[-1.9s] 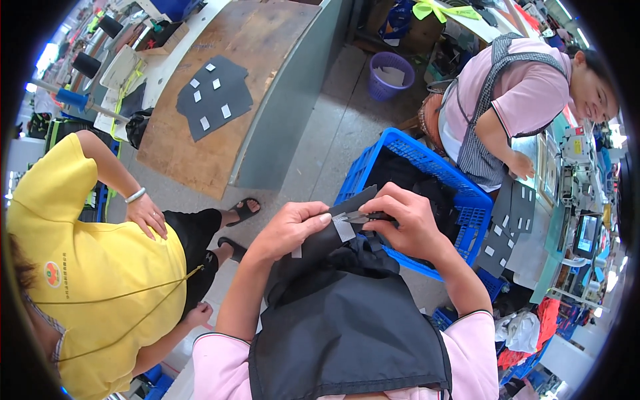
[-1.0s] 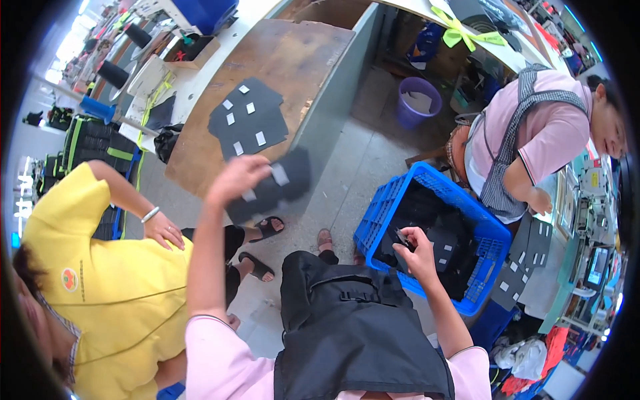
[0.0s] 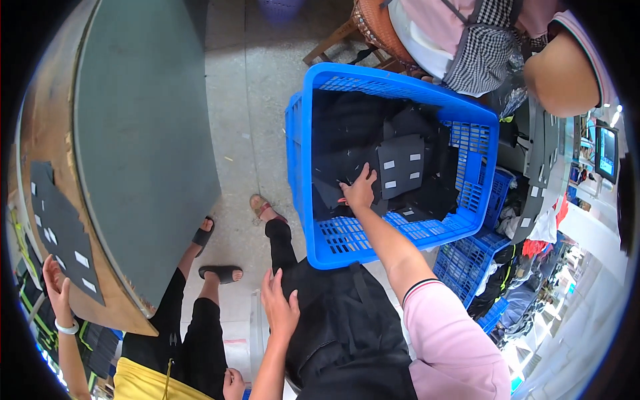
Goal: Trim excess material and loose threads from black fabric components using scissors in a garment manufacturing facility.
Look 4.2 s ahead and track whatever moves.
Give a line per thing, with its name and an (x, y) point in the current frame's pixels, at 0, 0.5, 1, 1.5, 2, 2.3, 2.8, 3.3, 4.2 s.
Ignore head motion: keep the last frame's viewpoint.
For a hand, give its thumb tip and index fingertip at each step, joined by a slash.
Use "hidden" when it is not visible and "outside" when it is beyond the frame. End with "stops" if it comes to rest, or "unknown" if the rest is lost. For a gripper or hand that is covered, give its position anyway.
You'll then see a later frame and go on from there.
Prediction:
thread snips with orange cord: (349, 196) (383, 188) (411, 190) (419, 279) outside outside outside outside outside
black fabric panel with white patches: (401, 167) (401, 164) (419, 160) (375, 274) outside outside outside outside outside
left hand: (293, 293)/(279, 272) (301, 287)/(291, 266) (334, 275)/(336, 259) (340, 332)/(342, 318) outside outside outside outside outside
right hand: (343, 183)/(369, 165) (379, 170)/(397, 158) (408, 177)/(411, 180) (393, 282)/(389, 292) outside outside outside outside outside

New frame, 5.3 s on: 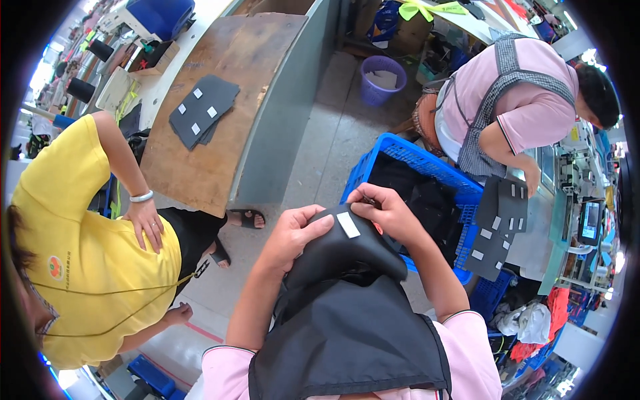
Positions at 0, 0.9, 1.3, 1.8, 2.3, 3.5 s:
thread snips with orange cord: (368, 203) (353, 221) (360, 205) (357, 220) stops
black fabric panel with white patches: (345, 245) (317, 248) stops
left hand: (330, 218)/(336, 219) (319, 213)/(329, 226) (315, 210)/(325, 224) (315, 213)/(325, 225) (320, 220)/(325, 225) (322, 217)/(327, 227)
right hand: (355, 208)/(355, 201) (362, 228)/(359, 215) (358, 214)/(358, 201) (356, 229)/(356, 214) (351, 229)/(355, 217) (359, 232)/(356, 217)

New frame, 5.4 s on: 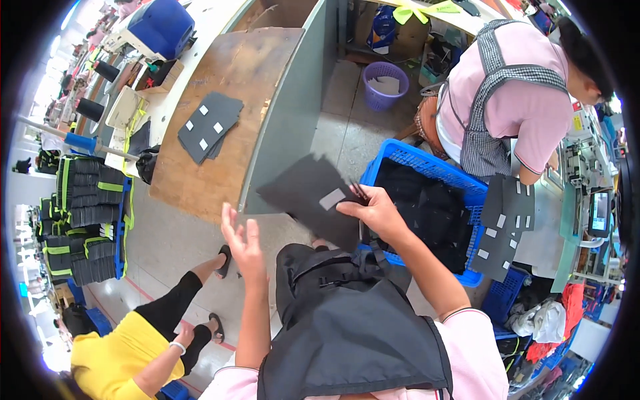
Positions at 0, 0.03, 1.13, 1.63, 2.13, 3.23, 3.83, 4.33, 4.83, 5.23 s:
thread snips with orange cord: (359, 193) (355, 197) (345, 232) (351, 232) (368, 200) (356, 232) (363, 235) (344, 206) (349, 197) (397, 237)
black fabric panel with white patches: (315, 198) (318, 204) (318, 251) (317, 248) (312, 226) (325, 256) (334, 256) (306, 237) (205, 134) (209, 127)
left hand: (248, 219)/(235, 207) (258, 214)/(241, 199) (317, 219)/(320, 228) (317, 220)/(318, 227) (284, 215)/(274, 197) (330, 222)/(337, 231) (334, 219)/(344, 233) (304, 198)/(313, 209) (192, 114)/(190, 118) (213, 136)/(201, 123)
right hand: (339, 207)/(339, 200) (338, 213)/(338, 206) (350, 240)/(349, 227) (354, 235)/(359, 220) (349, 213)/(358, 211) (366, 238)/(364, 224) (371, 239)/(370, 227) (346, 212)/(347, 200) (347, 188)/(345, 192) (392, 232)/(389, 232)

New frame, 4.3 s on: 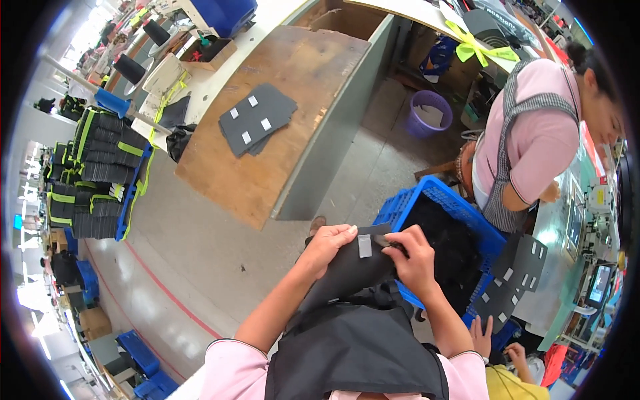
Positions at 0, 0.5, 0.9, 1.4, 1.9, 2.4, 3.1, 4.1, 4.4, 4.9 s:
thread snips with orange cord: (390, 243) (389, 230) (413, 270) (405, 253) (425, 247) (426, 289) (426, 284) (392, 217) (390, 215) (399, 209)
black fabric panel with white patches: (348, 265) (252, 127) (256, 120) (244, 133) stops
black fabric panel with white patches: hidden hidden hidden (425, 257) (440, 251) (412, 241) (417, 206) (357, 207) stops
left hand: (353, 226)/(359, 238) (243, 102)/(239, 105) (258, 130)/(248, 112) (301, 161)/(296, 136) (308, 163)/(306, 141) (395, 205)/(404, 225) (411, 189)/(410, 169) (373, 195)/(375, 199) (371, 200)/(373, 202) (374, 199)/(373, 205)
right hand: (390, 248)/(394, 238) (389, 221)/(385, 224) (409, 264)/(407, 264) (410, 244)/(423, 246) (422, 248)/(426, 247) (420, 278)/(423, 279) (429, 276)/(431, 273) (390, 227)/(401, 210) (390, 226)/(399, 211) (406, 224)/(408, 206)

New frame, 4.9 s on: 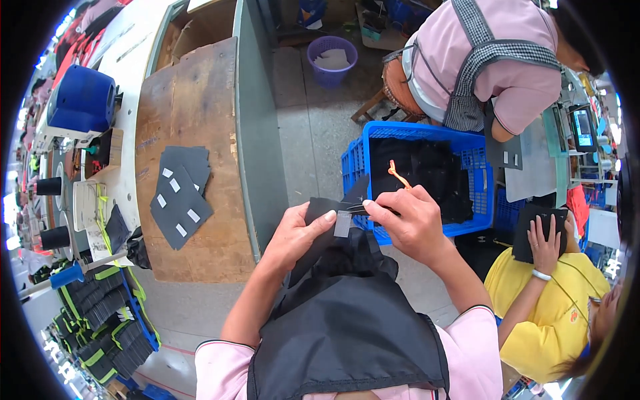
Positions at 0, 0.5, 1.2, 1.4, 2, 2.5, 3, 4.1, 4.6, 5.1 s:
thread snips with orange cord: (364, 209) (357, 216) (371, 203) (378, 196) (361, 214) (365, 211) (361, 217) (363, 225) (391, 202) (379, 170)
black fabric panel with white patches: (325, 230) (325, 229) (357, 231) (369, 239) (350, 240) (326, 235) (323, 232) (324, 236) (309, 220) (322, 178)
left hand: (334, 212)/(337, 213) (333, 210)/(339, 212) (329, 216)/(333, 180) (337, 216)/(339, 213) (333, 206)/(341, 209) (333, 207)/(341, 210) (329, 200)/(337, 211) (330, 207)/(337, 217) (309, 185)/(313, 186) (268, 187)/(248, 171)
right hand: (379, 216)/(371, 202) (366, 219)/(368, 207) (356, 218)/(353, 217) (365, 204)/(365, 194) (372, 219)/(367, 202) (376, 217)/(373, 199) (372, 225)/(370, 208) (368, 231)/(371, 217) (378, 202)/(380, 192) (351, 181)/(350, 169)

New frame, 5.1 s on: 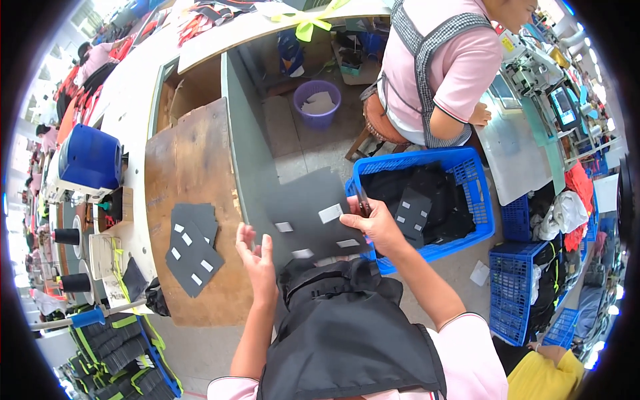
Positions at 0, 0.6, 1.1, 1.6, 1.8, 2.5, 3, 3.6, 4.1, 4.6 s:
thread snips with orange cord: (364, 205) (351, 229) (340, 237) (334, 239) (367, 213) (348, 219) (334, 247) (336, 246) (341, 230) (409, 239)
black fabric panel with white patches: (315, 220) (304, 256) (305, 251) (303, 253) (293, 255) (302, 255) (301, 267) (301, 272) (291, 268) (196, 257)
left hand: (269, 233)/(252, 220) (309, 222)/(317, 231) (306, 223)/(315, 230) (307, 225)/(313, 235) (293, 227)/(300, 236) (300, 237)/(302, 233) (310, 242)/(317, 246) (311, 247)/(318, 257) (281, 245)/(285, 246) (176, 248)/(160, 243)
right hand: (340, 219)/(339, 209) (347, 238)/(351, 214) (343, 244)/(340, 230) (343, 240)/(342, 229) (354, 215)/(355, 196) (329, 228)/(332, 227) (343, 254)/(338, 240) (346, 254)/(342, 243) (342, 236)/(340, 227) (401, 236)/(398, 239)

